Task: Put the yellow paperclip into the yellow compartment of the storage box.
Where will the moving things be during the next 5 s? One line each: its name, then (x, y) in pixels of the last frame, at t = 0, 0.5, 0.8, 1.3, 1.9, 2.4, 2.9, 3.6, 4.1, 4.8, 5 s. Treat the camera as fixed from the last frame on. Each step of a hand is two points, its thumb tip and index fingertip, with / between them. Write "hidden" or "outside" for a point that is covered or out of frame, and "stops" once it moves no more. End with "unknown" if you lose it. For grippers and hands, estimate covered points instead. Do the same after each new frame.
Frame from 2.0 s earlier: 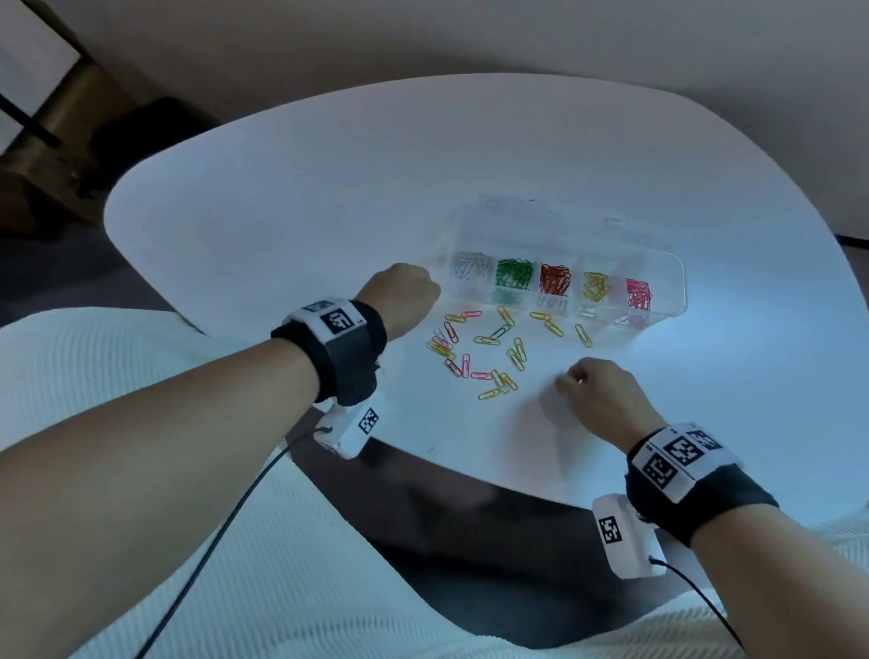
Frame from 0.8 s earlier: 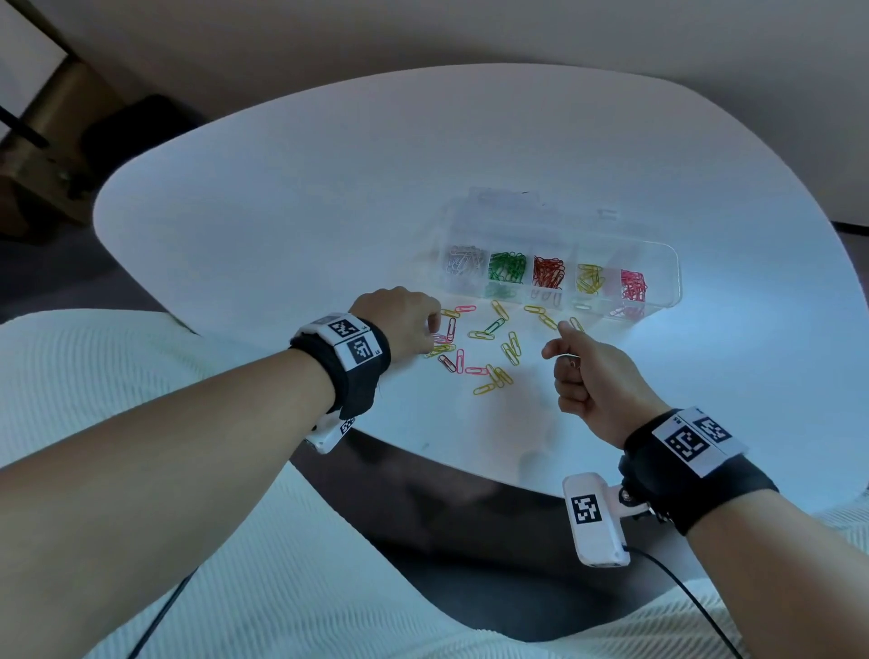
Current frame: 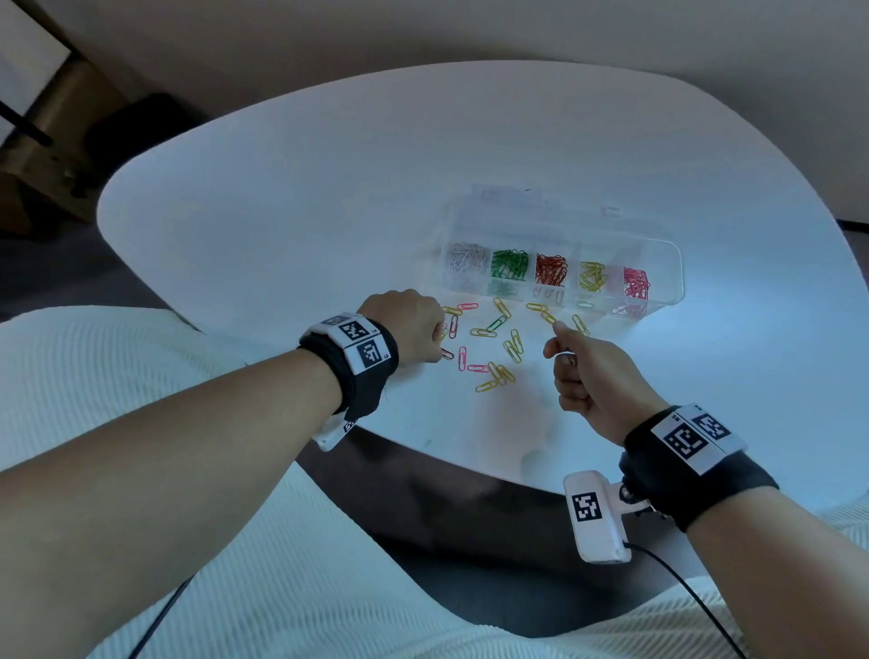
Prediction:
bunch of white paperclips: (569, 356) (574, 349) (584, 351) hidden hidden hidden hidden (614, 267) (502, 232) hidden hidden
bunch of yellow paperclips: (445, 320) (443, 288) (470, 249) (564, 270) hidden hidden hidden hidden hidden hidden hidden
left hand: (436, 345)/(433, 344) (463, 270)/(431, 278) (497, 218)/(468, 241) (568, 261)/(592, 260) (670, 209)/(638, 232) (474, 238)/(472, 211) (443, 258)/(442, 238) (442, 260)/(444, 240) (444, 261)/(447, 240) (470, 280)/(469, 272) (494, 356)/(508, 349)
right hand: (557, 325)/(551, 355) (560, 318)/(559, 345) (564, 317)/(563, 335) (643, 246)/(649, 241) (675, 268)/(667, 267) (620, 255)/(611, 257) (602, 277)/(599, 280) (618, 260)/(616, 264) (507, 226)/(507, 225) (525, 354)/(525, 351) (518, 347)/(520, 354)

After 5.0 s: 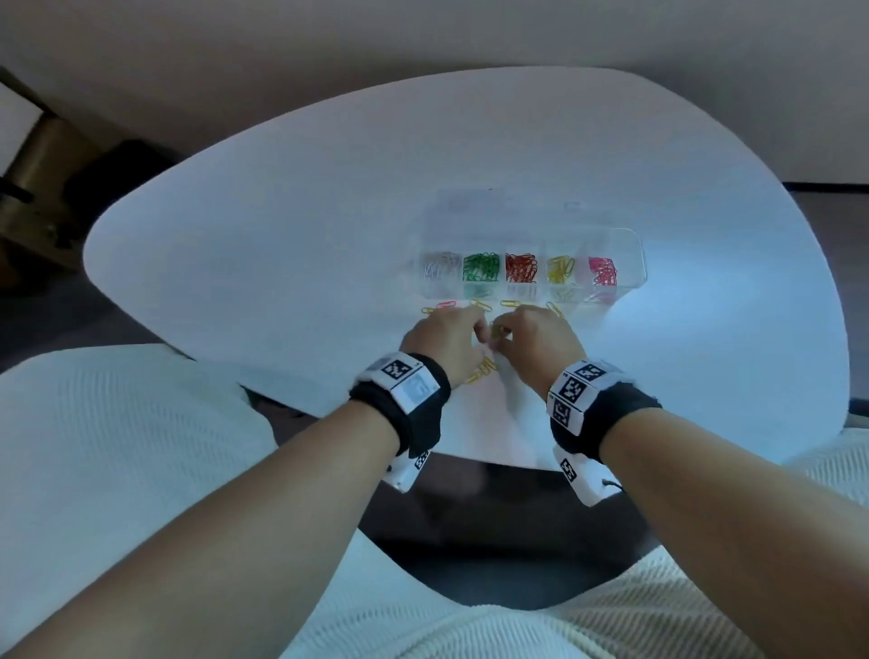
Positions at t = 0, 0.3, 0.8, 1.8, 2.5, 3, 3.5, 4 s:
bunch of yellow paperclips: (505, 336) (520, 340) hidden hidden hidden hidden hidden (545, 333)
left hand: (474, 348)/(486, 340) (473, 365)/(488, 349) (480, 359)/(478, 360) (490, 363)/(488, 354) (476, 355)/(479, 351) (456, 317)/(454, 332) (469, 322)/(472, 321) (468, 307)/(472, 312)
right hand: (497, 338)/(501, 344) (523, 345)/(537, 346) (549, 368)/(568, 373) (560, 331)/(562, 329) (554, 327)/(558, 345) (498, 334)/(528, 358) (504, 368)/(517, 367) (535, 332)/(548, 335)

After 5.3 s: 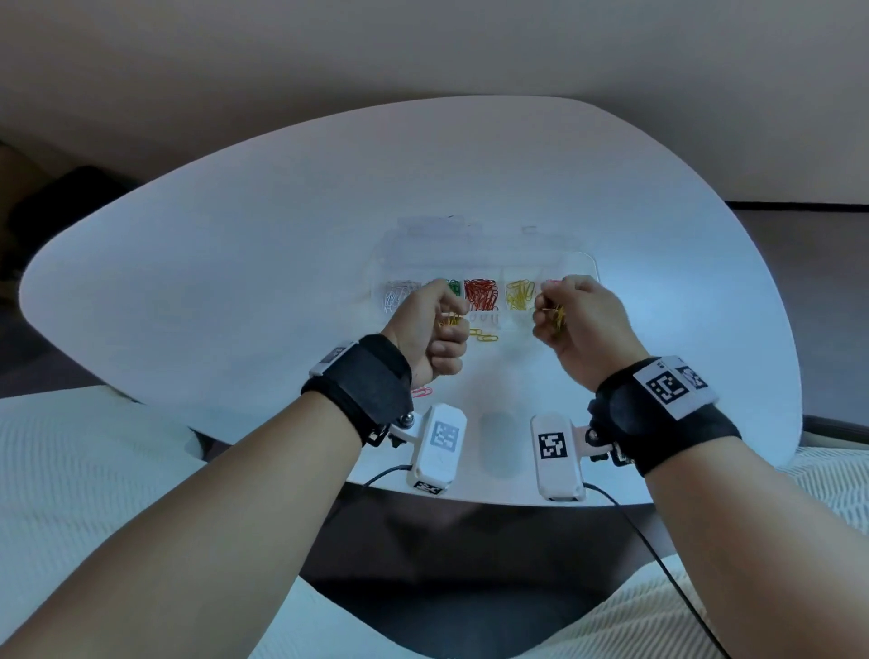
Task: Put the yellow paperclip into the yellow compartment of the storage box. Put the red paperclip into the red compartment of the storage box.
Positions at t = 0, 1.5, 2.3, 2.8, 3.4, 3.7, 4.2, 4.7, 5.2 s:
pair of yellow paperclips: (482, 336) hidden (510, 379) hidden hidden hidden (542, 303) (552, 295) hidden
yellow paperclip: hidden hidden hidden (389, 344) hidden hidden hidden (496, 275) hidden
left hand: (460, 312)/(449, 311) (405, 379)/(413, 369) (397, 353)/(405, 360) (382, 342)/(386, 333) (392, 358)/(382, 364) (420, 331)/(405, 338) (476, 301)/(486, 294) (510, 247)/(517, 251) (531, 241)/(534, 248)
right hand: (546, 291)/(558, 290) (510, 366)/(468, 349) (502, 364)/(496, 368) (499, 323)/(530, 350) (547, 313)/(544, 328) (546, 298)/(534, 306) (548, 289)/(533, 276) (571, 229)/(542, 248) (583, 241)/(561, 244)

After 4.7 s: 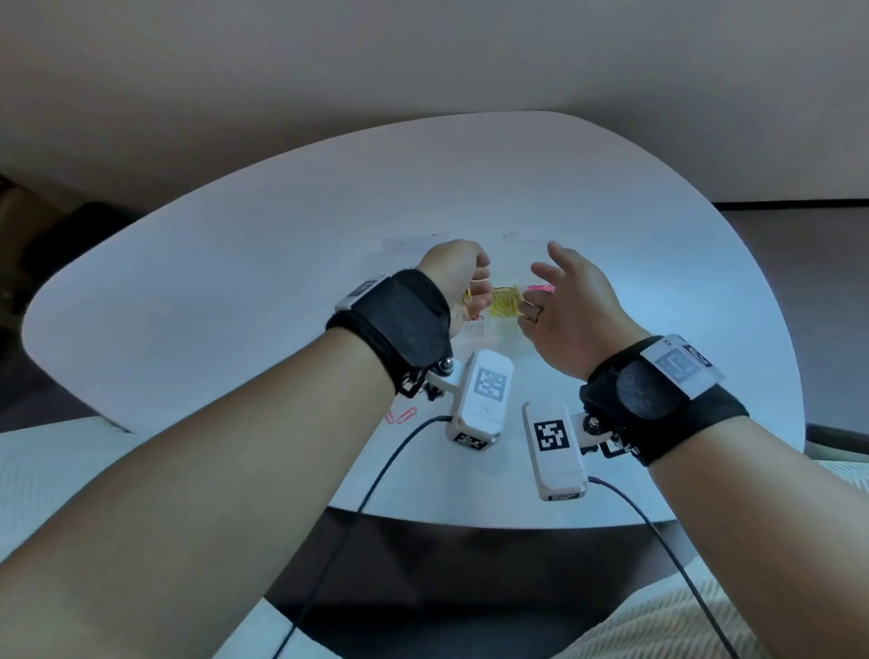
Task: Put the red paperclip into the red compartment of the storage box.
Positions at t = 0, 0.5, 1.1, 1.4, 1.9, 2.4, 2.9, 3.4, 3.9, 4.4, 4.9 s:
green paperclip: (420, 389) (420, 389) (420, 389) (428, 398) (454, 391) hidden hidden hidden hidden hidden (422, 329)
red paperclip: (375, 385) (375, 385) (375, 385) (375, 385) (375, 385) (375, 385) (398, 393) (459, 396) (465, 310) hidden hidden
red paperclip: (367, 411) (367, 411) (367, 411) (367, 411) (367, 411) (368, 414) hidden hidden hidden (469, 309) hidden
left hand: (483, 266)/(490, 269) (502, 259)/(509, 266) (358, 403)/(359, 396) (339, 385)/(346, 375) (358, 393)/(370, 378) (370, 404)/(348, 407) (360, 416)/(345, 412) (369, 402)/(366, 399) (440, 291)/(450, 293) (457, 304)/(470, 300) (338, 380)/(354, 376)
right hand: (542, 246)/(517, 265) (553, 257)/(534, 261) (426, 378)/(417, 364) (437, 395)/(441, 400) (460, 397)/(447, 384) (384, 376)/(382, 376) (405, 394)/(412, 392) (464, 400)/(477, 411) (465, 306)/(476, 304) (540, 300)/(513, 281) (437, 329)/(433, 325)

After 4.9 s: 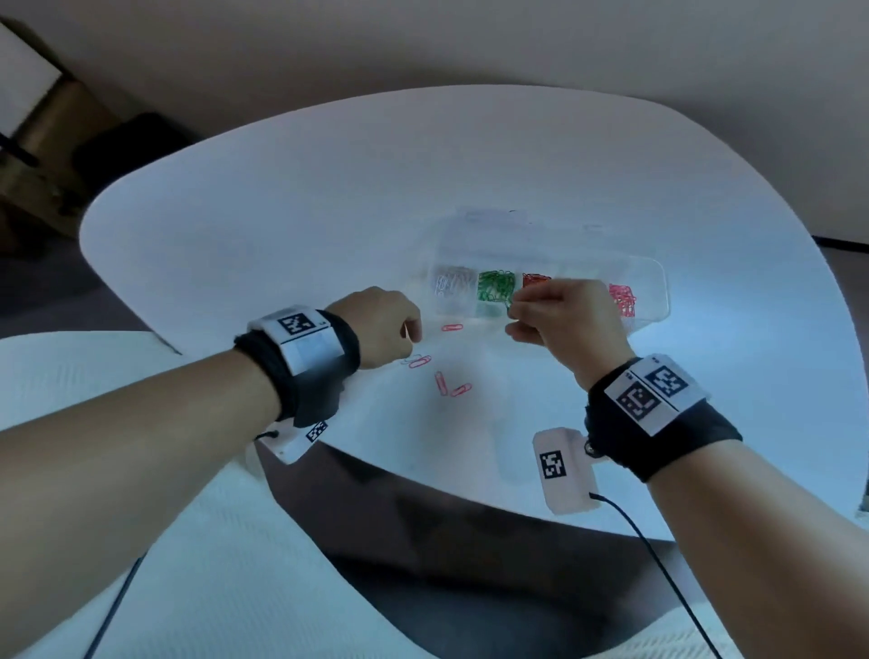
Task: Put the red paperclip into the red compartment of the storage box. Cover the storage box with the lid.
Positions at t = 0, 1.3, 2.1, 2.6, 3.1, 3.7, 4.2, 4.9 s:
pink paperclip: (460, 389) hidden (503, 394) (524, 381) (548, 367) hidden hidden hidden
left hand: (405, 342)/(419, 341) (425, 378)/(423, 381) (440, 323)/(434, 331) (444, 343)/(437, 341) (483, 349)/(473, 352) (633, 256)/(625, 277) (669, 267)/(663, 255) (442, 264)/(432, 247)
right hand: (517, 310)/(515, 304) (500, 391)/(482, 390) (511, 402)/(508, 396) (513, 405)/(514, 405) (552, 371)/(552, 363) (660, 299)/(669, 260) (767, 258)/(753, 229) (426, 394)/(399, 355)

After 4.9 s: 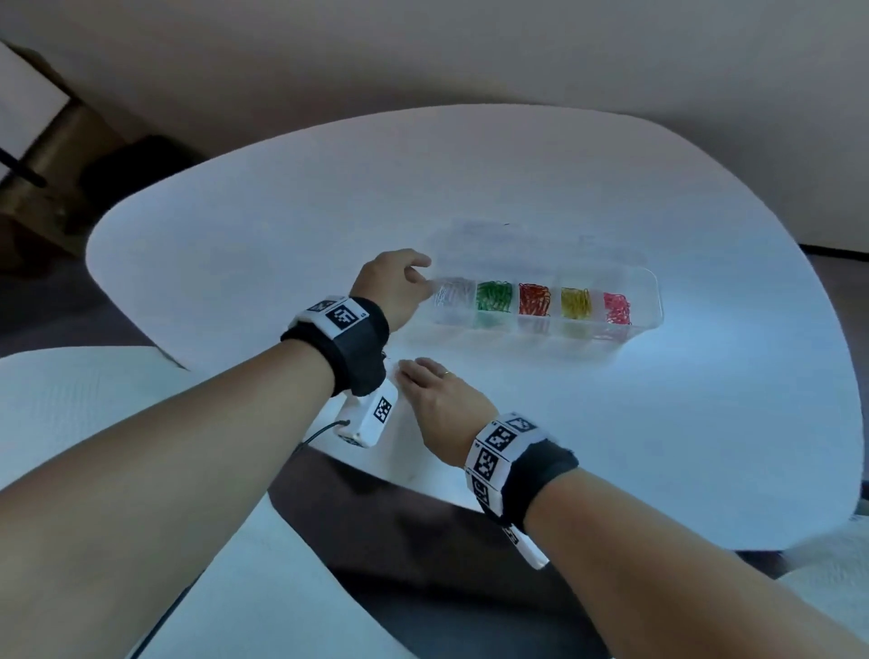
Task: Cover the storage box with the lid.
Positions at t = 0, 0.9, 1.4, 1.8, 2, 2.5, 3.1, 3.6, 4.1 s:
clear storage box with hinged lid: (543, 296) (536, 337) (535, 348) (535, 348) (532, 345) (532, 340) (533, 352) stops
left hand: (440, 276)/(430, 260) (423, 323)/(418, 304) (412, 307)/(412, 305) (424, 284)/(424, 295) (424, 295)/(428, 304) (407, 225)/(437, 256) (468, 384)/(469, 320) (467, 392)/(453, 367) (463, 385)/(464, 327)
right hand: (426, 403)/(398, 365) (482, 434)/(476, 423) (461, 319)/(462, 311) (672, 315)/(650, 336) (651, 315)/(638, 321) (693, 311)/(659, 294) (617, 368)/(613, 349) (624, 388)/(627, 372) (649, 389)/(625, 381)

